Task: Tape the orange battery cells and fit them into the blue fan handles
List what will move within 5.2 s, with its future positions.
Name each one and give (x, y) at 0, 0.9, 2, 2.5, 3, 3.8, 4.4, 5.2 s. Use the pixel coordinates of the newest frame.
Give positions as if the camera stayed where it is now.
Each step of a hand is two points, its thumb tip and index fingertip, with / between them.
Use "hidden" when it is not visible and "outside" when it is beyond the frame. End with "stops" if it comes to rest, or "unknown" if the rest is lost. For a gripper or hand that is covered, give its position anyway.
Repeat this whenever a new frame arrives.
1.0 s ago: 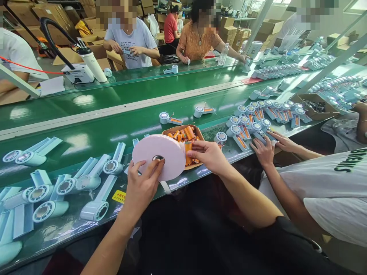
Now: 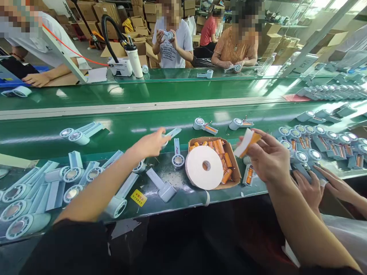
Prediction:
white foam tape roll: (205, 167) (205, 167) (190, 163) (179, 172) (184, 170) (183, 172) (184, 175) (194, 179)
orange battery cell: (249, 144) (182, 124) (220, 125) stops
orange battery cell: hidden hidden hidden hidden hidden (221, 183) (239, 176) (240, 178)
light blue fan handle: (170, 135) (182, 129) (219, 121) stops
left hand: (160, 149)/(169, 140) (177, 124)/(178, 125) (183, 183)/(191, 165) (172, 195)/(177, 176) (176, 193)/(183, 175) (175, 193)/(184, 177) (173, 195)/(188, 180) (200, 202)/(201, 185)
right hand: (244, 143)/(247, 130) (182, 127)/(180, 123) (206, 231)/(206, 238) (227, 172)/(224, 162) (315, 173)/(294, 166) (216, 178)/(214, 171) (231, 186)/(225, 176) (238, 175)/(233, 170)

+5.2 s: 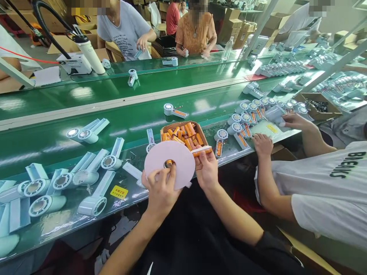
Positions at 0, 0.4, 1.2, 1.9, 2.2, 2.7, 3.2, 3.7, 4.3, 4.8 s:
white foam tape roll: (169, 164) (178, 144) (178, 146) (178, 146) (178, 146) (179, 144) (161, 144) (157, 153) (160, 155) (159, 151)
orange battery cell: (202, 151) (229, 131) (195, 109) (165, 115) (165, 118) (176, 115) stops
light blue fan handle: (151, 142) (151, 142) (157, 115) (162, 119) (163, 119) (170, 112) stops
left hand: (177, 182)/(174, 167) (173, 164)/(173, 144) (149, 128)/(154, 124) (161, 117)/(161, 118) (162, 115)/(163, 116) (177, 143)/(180, 131) (160, 165)/(161, 146) (156, 173)/(158, 155) (154, 173)/(164, 158) (159, 169)/(166, 154)
right hand: (200, 149)/(200, 147) (235, 130)/(233, 127) (199, 117)/(204, 109) (165, 120)/(163, 117) (166, 125)/(164, 122) (190, 131)/(190, 137) (186, 188)/(182, 192) (192, 149)/(187, 145) (188, 156)/(183, 143) (188, 150)/(187, 139)

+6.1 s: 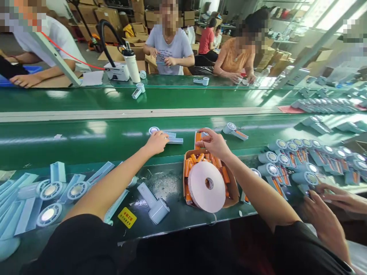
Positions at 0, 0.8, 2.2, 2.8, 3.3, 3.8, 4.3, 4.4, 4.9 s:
white foam tape roll: (207, 186) (207, 186) (169, 179) (175, 185) (181, 192) (175, 183) (180, 182) (182, 187) (206, 188)
orange battery cell: (199, 140) (182, 141) (221, 140) stops
orange battery cell: hidden hidden hidden (212, 201) (245, 200) (218, 207) (232, 193) (231, 187) (274, 187)
light blue fan handle: (169, 141) (174, 142) (214, 139) stops
left hand: (163, 146)/(168, 145) (174, 136)/(176, 141) (171, 204)/(169, 181) (163, 209)/(177, 192) (170, 214)/(184, 200) (163, 206)/(183, 193) (196, 208)/(187, 187) (200, 215)/(192, 194) (226, 180)/(226, 170)
right hand: (194, 144)/(195, 135) (181, 145)/(178, 144) (210, 196)/(201, 192) (212, 195)/(207, 194) (248, 199)/(259, 203) (212, 214)/(207, 195) (226, 192)/(224, 182) (232, 184)/(230, 176) (267, 188)/(269, 177)

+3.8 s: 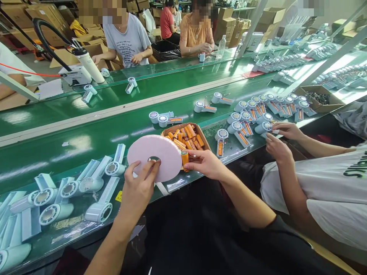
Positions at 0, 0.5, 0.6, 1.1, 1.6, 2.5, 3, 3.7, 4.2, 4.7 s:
white foam tape roll: (155, 158) (160, 157) (164, 160) (180, 153) (172, 153) stops
orange battery cell: (185, 159) (195, 147) (194, 144) (220, 129) (217, 136) (221, 130) (162, 110) (159, 126) (154, 121) (181, 117)
light blue fan handle: (159, 116) (159, 116) (159, 116) (159, 116) (159, 116) (177, 107) (150, 128) (153, 128) (152, 122) (175, 117)
left hand: (147, 176)/(160, 160) (177, 171)/(164, 157) (182, 176)/(170, 161) (190, 140)/(191, 133) (200, 144)/(201, 145) (171, 116)/(177, 113) (148, 134)/(150, 134) (161, 124)/(159, 125) (158, 119)/(158, 118) (169, 172)/(172, 155)
right hand: (183, 167)/(180, 156) (192, 148)/(192, 144) (196, 141)/(197, 138) (216, 133)/(222, 127) (209, 144)/(215, 133) (220, 138)/(226, 131) (164, 119)/(164, 112) (165, 129)/(160, 128) (161, 121)/(160, 124) (194, 178)/(190, 172)

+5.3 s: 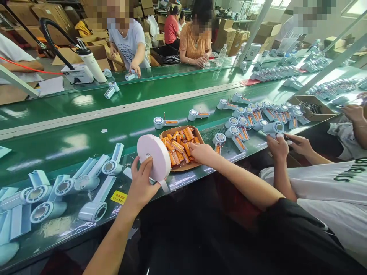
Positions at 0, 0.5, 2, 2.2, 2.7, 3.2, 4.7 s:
white foam tape roll: (154, 157) (159, 165) (161, 156) (170, 168) (178, 155) stops
orange battery cell: (190, 148) (194, 148) (195, 153) (199, 149) (224, 151) (202, 152) (159, 123)
light blue fan handle: (128, 173) (128, 173) (128, 173) (128, 173) (138, 178) (144, 168) (152, 123)
left hand: (158, 177)/(154, 161) (157, 185)/(159, 167) (167, 171)/(166, 158) (179, 184)/(176, 170) (156, 187)/(150, 172) (153, 181)/(150, 172) (163, 124)/(160, 124)
right hand: (195, 156)/(193, 158) (201, 153)/(199, 142) (190, 156)/(193, 151) (203, 147)/(209, 144) (224, 154)/(233, 147) (206, 157)/(213, 148) (164, 131)/(162, 127)

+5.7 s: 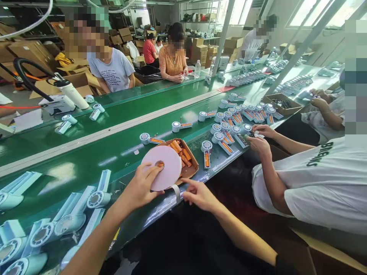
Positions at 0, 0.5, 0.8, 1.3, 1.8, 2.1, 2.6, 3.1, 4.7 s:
white foam tape roll: (161, 167) (129, 193) (142, 191) (147, 188) (146, 184) (145, 186) (161, 173) (158, 175) (158, 175)
orange battery cell: hidden hidden (175, 155) (175, 170) (172, 177) (175, 164) (195, 142) (206, 159) (149, 143)
light blue fan handle: (100, 192) (100, 192) (100, 192) (100, 192) (100, 192) (100, 192) (100, 192) (122, 166) (140, 143)
left hand: (158, 188)/(163, 170) (143, 207)/(129, 194) (144, 208)/(140, 192) (135, 213)/(150, 191) (136, 203)/(152, 186) (150, 202)/(154, 183) (163, 200)/(157, 173) (119, 178)/(123, 171) (156, 161)/(155, 151)
right hand: (179, 194)/(177, 191) (167, 172)/(165, 170) (169, 159)/(168, 158) (171, 185)/(175, 173) (170, 186)/(172, 178) (170, 170)/(173, 164) (198, 143)/(202, 139) (202, 161)/(207, 147) unknown

